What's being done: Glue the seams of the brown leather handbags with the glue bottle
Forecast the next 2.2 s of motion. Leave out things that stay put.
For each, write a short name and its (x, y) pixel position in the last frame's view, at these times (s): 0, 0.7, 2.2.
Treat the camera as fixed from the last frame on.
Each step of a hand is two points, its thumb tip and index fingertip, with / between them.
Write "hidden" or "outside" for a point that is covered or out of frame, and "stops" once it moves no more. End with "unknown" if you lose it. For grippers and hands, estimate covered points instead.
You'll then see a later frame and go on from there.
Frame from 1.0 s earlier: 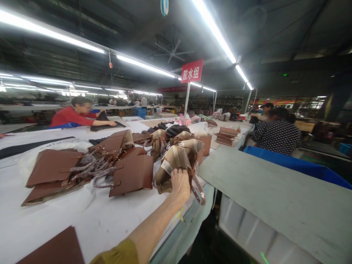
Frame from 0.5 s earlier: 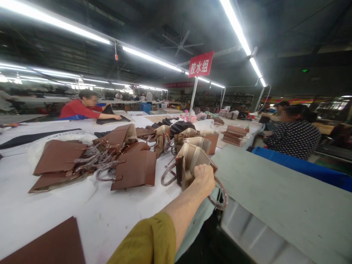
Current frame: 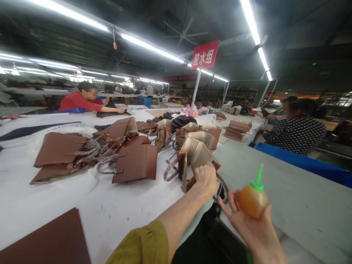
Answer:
brown handbag with beige lining: (197, 166) (195, 166) (191, 170)
glue bottle with green nozzle: (253, 199) (244, 186) (263, 194)
left hand: (210, 178)/(210, 170) (171, 176)/(170, 173) (165, 192)/(161, 175)
right hand: (265, 203)/(245, 193) (254, 187)/(240, 181) (279, 190)/(256, 184)

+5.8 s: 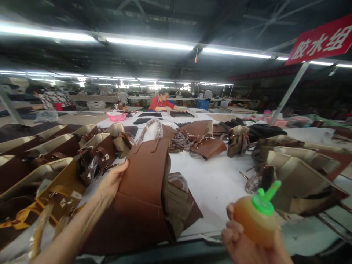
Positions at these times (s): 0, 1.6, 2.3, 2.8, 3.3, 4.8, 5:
glue bottle with green nozzle: (257, 219) (187, 177) hidden hidden (207, 163) (168, 158) (160, 159)
brown handbag with wrapped handles: (146, 192) (162, 179) (169, 179) (170, 190) (164, 189) (153, 197) (150, 196)
left hand: (131, 162)/(137, 158) (138, 225)/(138, 228) (180, 163)/(178, 158) (174, 183)/(176, 186) (181, 186)/(176, 192) (152, 201)/(161, 177) (159, 202)/(166, 174)
right hand: (268, 213)/(240, 202) (191, 171)/(182, 175) unknown

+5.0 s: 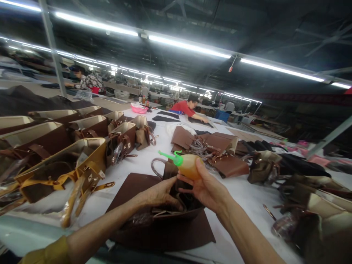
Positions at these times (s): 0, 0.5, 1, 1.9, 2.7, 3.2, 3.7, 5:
glue bottle with green nozzle: (189, 166) (199, 162) (199, 163) (198, 165) (230, 183) (283, 253) hidden (255, 234)
brown handbag with wrapped handles: (176, 204) (174, 194) (174, 196) (174, 197) (181, 203) (161, 221) (158, 234) (158, 234)
left hand: (182, 212)/(190, 184) (163, 185)/(167, 181) unknown
right hand: (196, 160)/(186, 163) (205, 158)/(193, 160) (205, 157)/(195, 159) (204, 158)/(196, 160) (238, 182)/(223, 178) (296, 252)/(273, 233) unknown

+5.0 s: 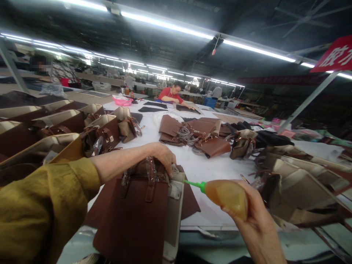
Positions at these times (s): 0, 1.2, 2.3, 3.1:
glue bottle with green nozzle: (225, 197) (220, 210) (221, 202) (218, 226)
brown handbag with wrapped handles: (140, 214) (139, 218) hidden (142, 225)
right hand: (223, 201)/(232, 182) (224, 214)/(226, 195) (223, 204)/(225, 190) (219, 231)/(221, 210)

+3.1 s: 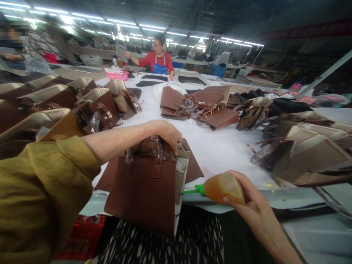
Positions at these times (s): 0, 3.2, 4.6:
glue bottle with green nozzle: (222, 188) (208, 169) (198, 169)
brown handbag with wrapped handles: (147, 189) (147, 162) (146, 174)
left hand: (177, 157)/(175, 154) (163, 139)/(159, 140) (156, 153)/(155, 157)
right hand: (223, 193)/(226, 175) (210, 166)/(210, 162) (199, 169)/(204, 162)

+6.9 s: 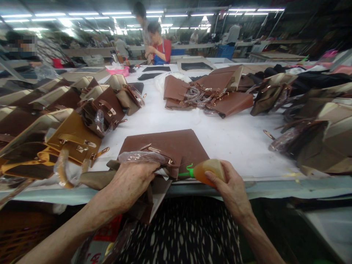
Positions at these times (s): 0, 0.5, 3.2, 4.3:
glue bottle with green nozzle: (208, 172) (208, 175) (208, 214) (210, 214)
brown handbag with wrapped handles: (151, 182) (151, 183) (146, 190) (148, 189)
right hand: (207, 170)/(211, 164) (209, 171)/(210, 166) (210, 207)/(205, 201) (208, 209)/(217, 194)

